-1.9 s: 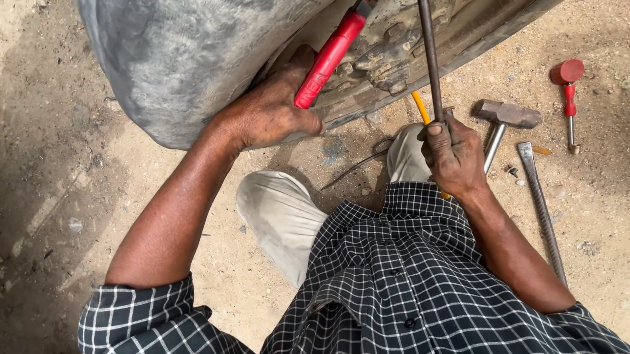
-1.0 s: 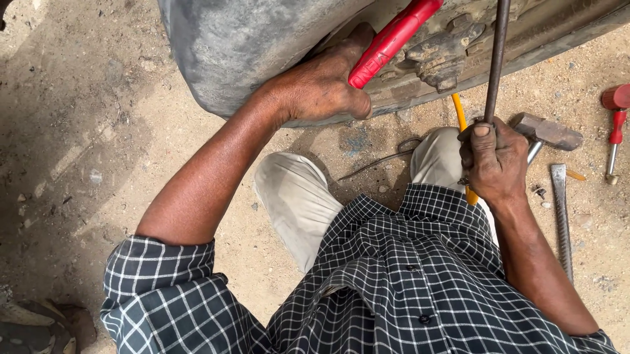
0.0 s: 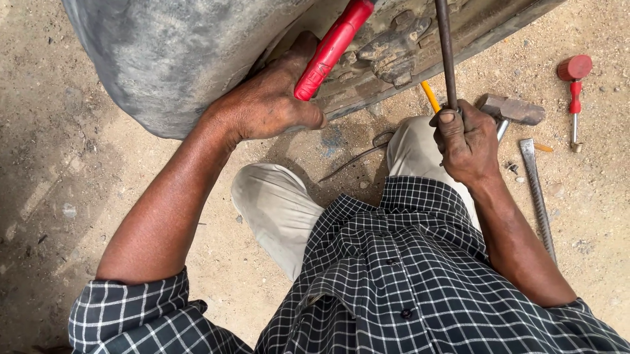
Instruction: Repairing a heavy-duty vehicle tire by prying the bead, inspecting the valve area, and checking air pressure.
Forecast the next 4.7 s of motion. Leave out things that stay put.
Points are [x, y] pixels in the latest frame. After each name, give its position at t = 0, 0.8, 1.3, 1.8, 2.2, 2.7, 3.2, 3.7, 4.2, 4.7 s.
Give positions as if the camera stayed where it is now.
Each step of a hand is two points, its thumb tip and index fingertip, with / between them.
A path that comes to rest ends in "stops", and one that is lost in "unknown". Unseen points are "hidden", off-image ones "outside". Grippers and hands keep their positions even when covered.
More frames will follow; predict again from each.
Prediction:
left hand: [317, 129]/[332, 38] [318, 124]/[319, 60] [320, 129]/[322, 59] [320, 128]/[323, 54] [322, 127]/[323, 57] [321, 130]/[323, 62] [320, 130]/[322, 54] [319, 131]/[320, 42] [320, 127]/[326, 52] [320, 126]/[326, 57]

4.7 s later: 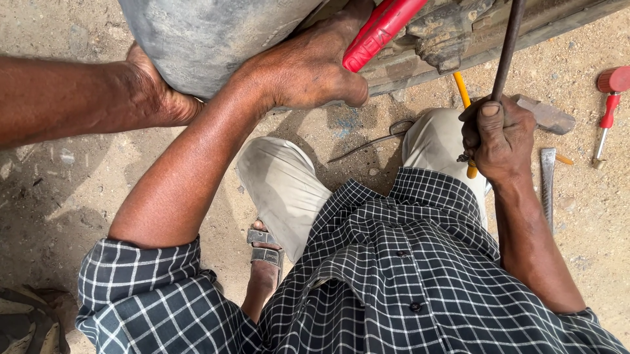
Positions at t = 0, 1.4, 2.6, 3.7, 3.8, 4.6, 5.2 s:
left hand: [355, 101]/[373, 24] [353, 105]/[370, 46] [351, 108]/[364, 33] [355, 110]/[382, 35] [355, 110]/[382, 29] [350, 106]/[367, 31] [352, 109]/[372, 33]
right hand: [489, 105]/[466, 120] [497, 96]/[478, 114] [494, 97]/[475, 115] [490, 107]/[467, 125] [486, 111]/[461, 131] [488, 109]/[464, 124] [488, 110]/[466, 124]

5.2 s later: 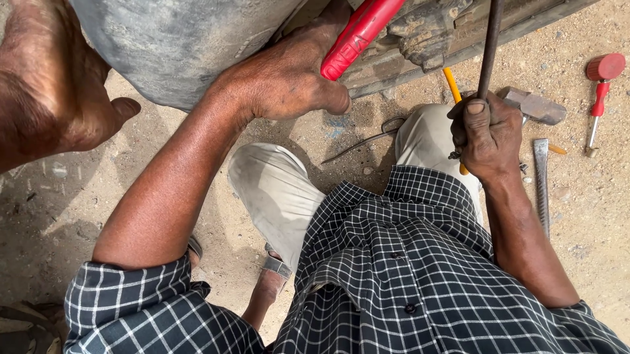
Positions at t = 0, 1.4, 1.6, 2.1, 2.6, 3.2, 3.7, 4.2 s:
red-handled pliers: [366, 29] [364, 20] [360, 22] [363, 22] [394, 15] [381, 25] [383, 22] [379, 15]
metal air inflator wand with yellow hose: [488, 61] [477, 54] [475, 57] [475, 56] [497, 47] [496, 54] [497, 52] [468, 108]
left hand: [338, 109]/[354, 31] [333, 113]/[352, 51] [332, 113]/[353, 46] [330, 119]/[364, 27] [349, 109]/[357, 19] [346, 111]/[360, 10] [347, 110]/[359, 15] [346, 100]/[358, 2]
right hand: [475, 103]/[455, 118] [471, 106]/[451, 128] [469, 107]/[450, 127] [469, 106]/[451, 126] [469, 103]/[453, 119] [473, 103]/[455, 120] [474, 102]/[456, 120] [477, 146]/[465, 145]

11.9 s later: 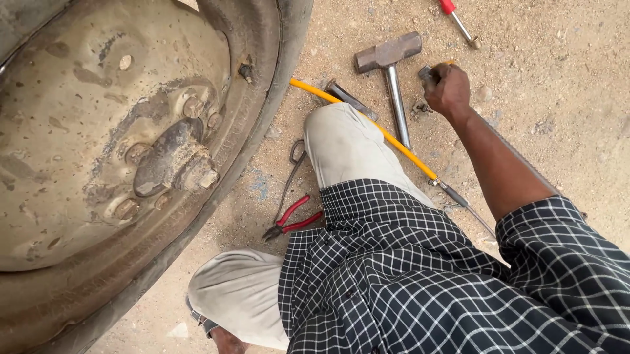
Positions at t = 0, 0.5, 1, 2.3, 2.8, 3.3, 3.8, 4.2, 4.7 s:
red dial tire pressure gauge: [448, 6] [433, 20] [441, 34] [301, 187] [323, 196] [306, 185] [352, 177] [463, 133] [449, 139]
right hand: [430, 81]/[430, 72] [444, 44]/[444, 26] [435, 44]/[432, 40] [273, 164]/[270, 145] [273, 165]/[266, 137] [265, 156]/[257, 117] [309, 161]/[310, 127] [448, 133]/[449, 121] [436, 193]/[447, 186]

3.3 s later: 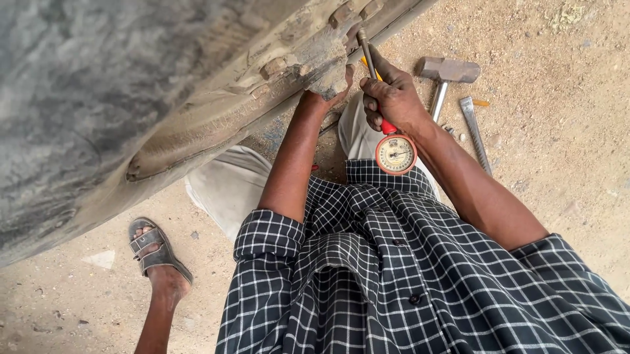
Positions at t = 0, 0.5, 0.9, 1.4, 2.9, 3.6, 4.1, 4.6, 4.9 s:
metal air inflator wand with yellow hose: [451, 217] [451, 217] [451, 217] [435, 207] [314, 182] [354, 125] [347, 117] [357, 113] [355, 110]
red dial tire pressure gauge: [387, 123] [423, 136] [473, 160] [458, 161] stops
left hand: [343, 67]/[354, 23] [350, 76]/[353, 32] [351, 66]/[346, 42] [352, 82]/[343, 37] [282, 120]/[318, 125] [337, 50]/[338, 58] [333, 41]/[319, 21] [344, 45]/[336, 23] [343, 43]/[335, 23]
right hand: [363, 81]/[368, 46] [395, 106]/[398, 82] [461, 156]/[464, 147] [424, 203]/[432, 202] [376, 194]/[375, 163] [379, 165]/[385, 130] [368, 163]/[377, 128] [368, 158]/[373, 125] [364, 157]/[368, 122]

